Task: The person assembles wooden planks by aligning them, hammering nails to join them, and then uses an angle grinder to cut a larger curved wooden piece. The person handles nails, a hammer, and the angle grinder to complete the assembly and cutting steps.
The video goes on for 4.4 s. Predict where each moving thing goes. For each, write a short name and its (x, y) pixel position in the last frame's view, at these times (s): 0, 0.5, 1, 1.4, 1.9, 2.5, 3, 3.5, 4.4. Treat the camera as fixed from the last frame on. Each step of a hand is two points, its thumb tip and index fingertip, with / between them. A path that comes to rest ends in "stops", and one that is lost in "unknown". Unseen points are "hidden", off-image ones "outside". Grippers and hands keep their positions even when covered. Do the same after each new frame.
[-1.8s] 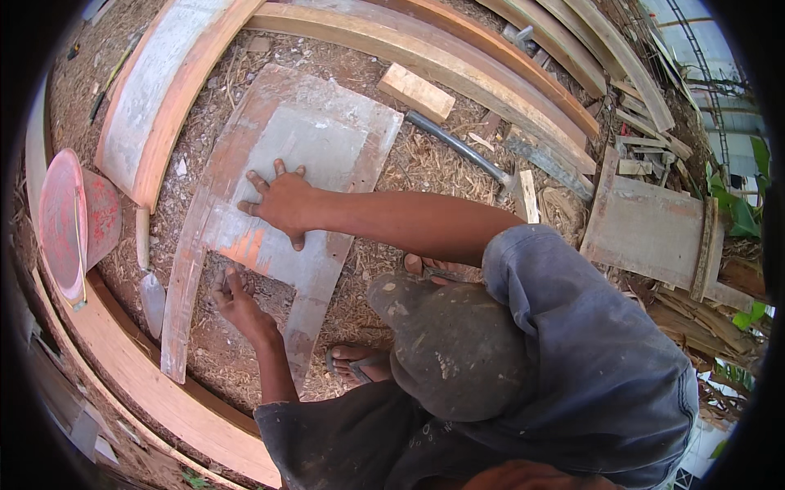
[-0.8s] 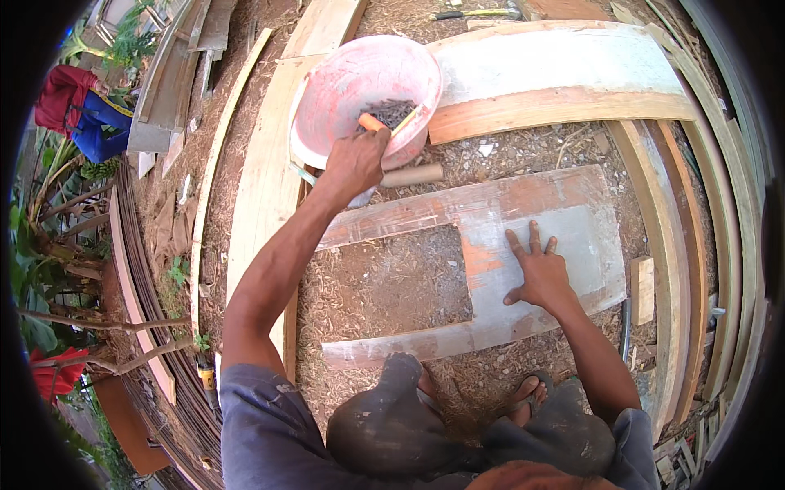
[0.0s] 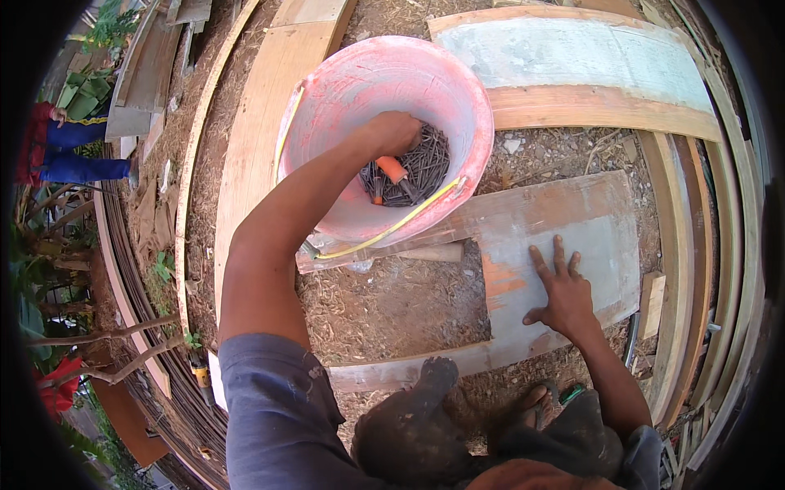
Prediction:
steel nail: hidden hidden (523, 231) (505, 202) (500, 207) (505, 208) (499, 190) (500, 184) (493, 175)
left hand: (407, 143)/(406, 143) (396, 128)/(402, 123) (532, 238)/(529, 230) (516, 209)/(512, 202) (513, 210)/(509, 201) (512, 207)/(513, 196) (505, 195)/(505, 177) (512, 195)/(506, 189) (509, 184)/(499, 185)
right hand: (532, 325)/(536, 248) (529, 323)/(533, 247) (528, 313)/(531, 238) stops

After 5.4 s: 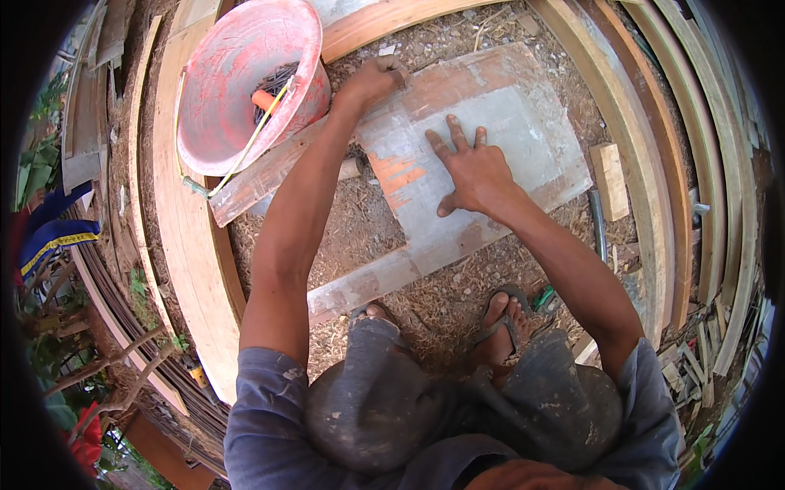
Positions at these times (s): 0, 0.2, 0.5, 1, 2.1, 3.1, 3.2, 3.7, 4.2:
claw hammer: (599, 225) (599, 225) (599, 225) (599, 225) (604, 254) (640, 330) (650, 338) (574, 178) (459, 129)
steel nail: (395, 73) (384, 89) (391, 96) (393, 100) stops
left hand: (405, 75)/(401, 81) (399, 86)/(393, 85) (399, 98)/(393, 92) (399, 99)/(395, 94) (388, 96)/(387, 91) (399, 101)/(399, 96) (398, 100)/(397, 96) (397, 101)/(396, 97) (401, 101)/(401, 92)
right hand: (447, 211)/(432, 132) (449, 211)/(434, 133) (450, 208)/(433, 133) (449, 209)/(434, 133) (579, 227)/(589, 221) (617, 336)/(617, 325) (631, 324)/(623, 312) (561, 200)/(559, 186) (453, 131)/(466, 135)

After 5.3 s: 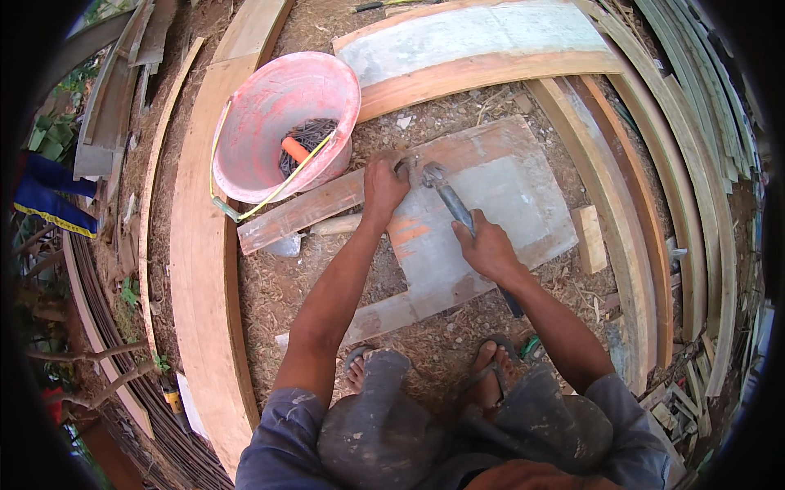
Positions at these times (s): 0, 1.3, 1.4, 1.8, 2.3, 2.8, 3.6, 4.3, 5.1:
claw hammer: (464, 220) (459, 157) (461, 162) (466, 171) (450, 187) (457, 164) (495, 160) (445, 195) (556, 200)
left hand: (402, 167)/(403, 157) (407, 158)/(397, 159) (406, 158)/(398, 159) (404, 156)/(394, 157) (407, 157)/(401, 157) (406, 157)/(398, 156) (408, 158)/(403, 160) (407, 151)/(400, 154) (402, 162)/(397, 158)
right hand: (455, 225)/(471, 224) (467, 192)/(470, 188) (460, 199)/(470, 199) (476, 206)/(475, 221) (471, 212)/(473, 231) (476, 194)/(480, 219) (505, 213)/(500, 218) (478, 199)/(482, 223) (547, 220)/(520, 216)

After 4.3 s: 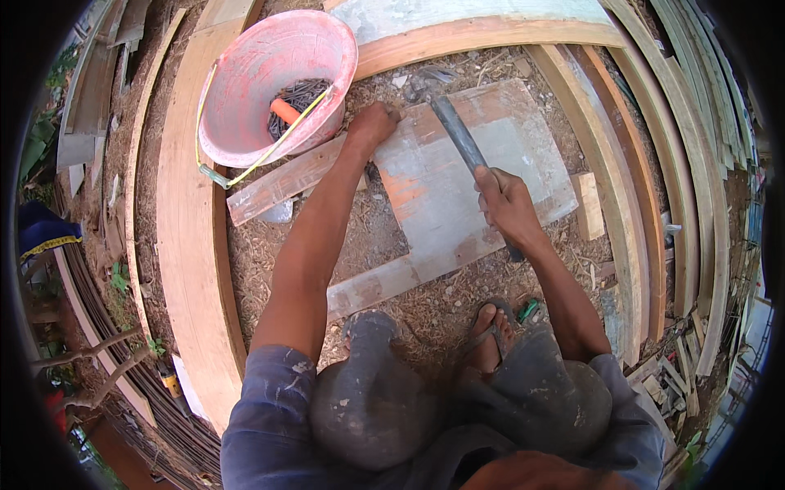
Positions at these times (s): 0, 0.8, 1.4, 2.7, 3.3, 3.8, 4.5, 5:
notched plywood panel: (424, 190) (424, 190) (424, 190) (424, 190) (426, 199) (438, 216) (375, 112) (370, 112)
claw hammer: (466, 149) (641, 168) (528, 197) (518, 278) (533, 309) stops
left hand: (399, 110)/(390, 113) (393, 121)/(387, 117) (402, 143)/(404, 130) (307, 243)/(317, 222) (415, 345)/(419, 338) (407, 311)/(409, 306) (360, 170)/(359, 169) (340, 26)/(290, 10)
right hand: (480, 159)/(481, 183) (560, 182)/(527, 178) (516, 245)/(530, 252) (523, 285)/(538, 260) (476, 261)/(456, 237) (512, 218)/(496, 186) (417, 23)/outside outside

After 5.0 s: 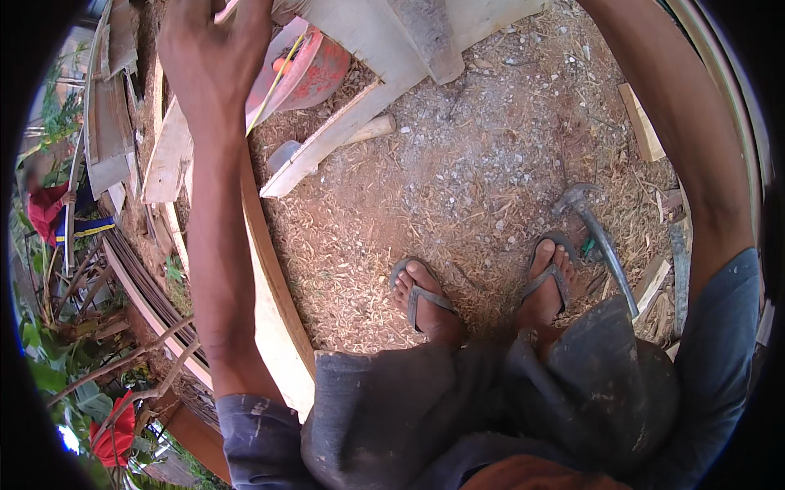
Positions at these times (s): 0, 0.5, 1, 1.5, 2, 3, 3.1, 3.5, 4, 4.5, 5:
notched plywood panel: (368, 43) (378, 69) (365, 18) (356, 28) (355, 32) outside (478, 1) (543, 120) (483, 157) (448, 116) (455, 119)
claw hammer: (601, 239) (601, 239) (590, 225) (561, 77) (537, 54) (594, 89) (606, 116) (640, 180) (599, 229) (565, 178) (592, 206)
left hand: outside outside outside outside outside (397, 9)/outside (408, 69)/(351, 24) (496, 229)/(509, 206) (432, 176)/(425, 192) (424, 138)/(426, 148) (431, 142)/(427, 151)
right hand: outside outside (589, 247)/(602, 227) (538, 76)/(537, 41) (507, 43)/(513, 7) (550, 73)/(556, 86) (565, 98)/(566, 116) (628, 140)/(599, 143) (595, 196)/(597, 195) (558, 145)/(558, 147) (585, 165)/(585, 170)

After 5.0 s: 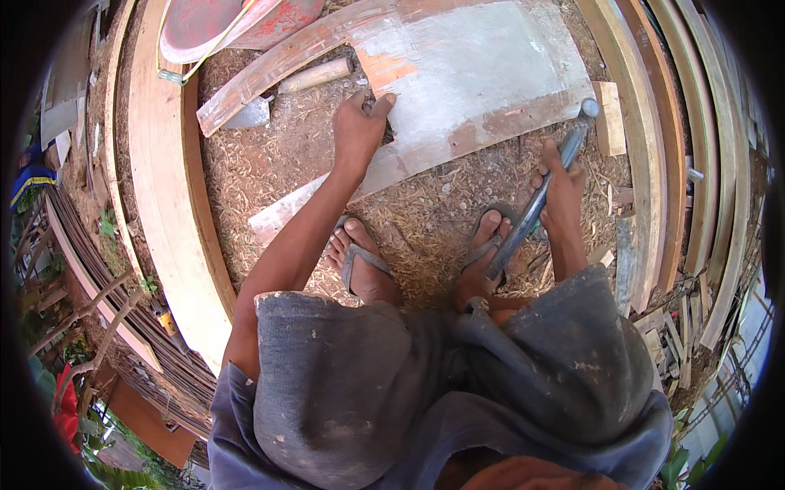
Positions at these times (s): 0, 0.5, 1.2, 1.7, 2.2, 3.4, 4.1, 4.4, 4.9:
notched plywood panel: (420, 80) (422, 86) (424, 74) (438, 74) (438, 74) (438, 74) (423, 84) (424, 92) (427, 95)
claw hammer: (546, 184) (526, 176) (506, 174) (511, 161) (510, 172) (541, 179) (544, 165) (527, 174) (526, 154)
steel nail: hidden hidden hidden (447, 99) (441, 108) (460, 126) hidden hidden hidden
left hand: (391, 98)/(384, 107) (396, 106)/(392, 125) (363, 102)/(369, 108) (452, 110)/(445, 106) (444, 112)/(440, 109) (461, 131)/(457, 124) (425, 98)/(400, 85) stops
right hand: (545, 144)/(544, 149) (518, 168)/(521, 161) (421, 188)/(430, 155) (507, 175)/(515, 163) (509, 195)/(517, 187) (520, 201)/(530, 190) (528, 203)/(530, 190) (518, 199)/(525, 198) (512, 184)/(518, 167)

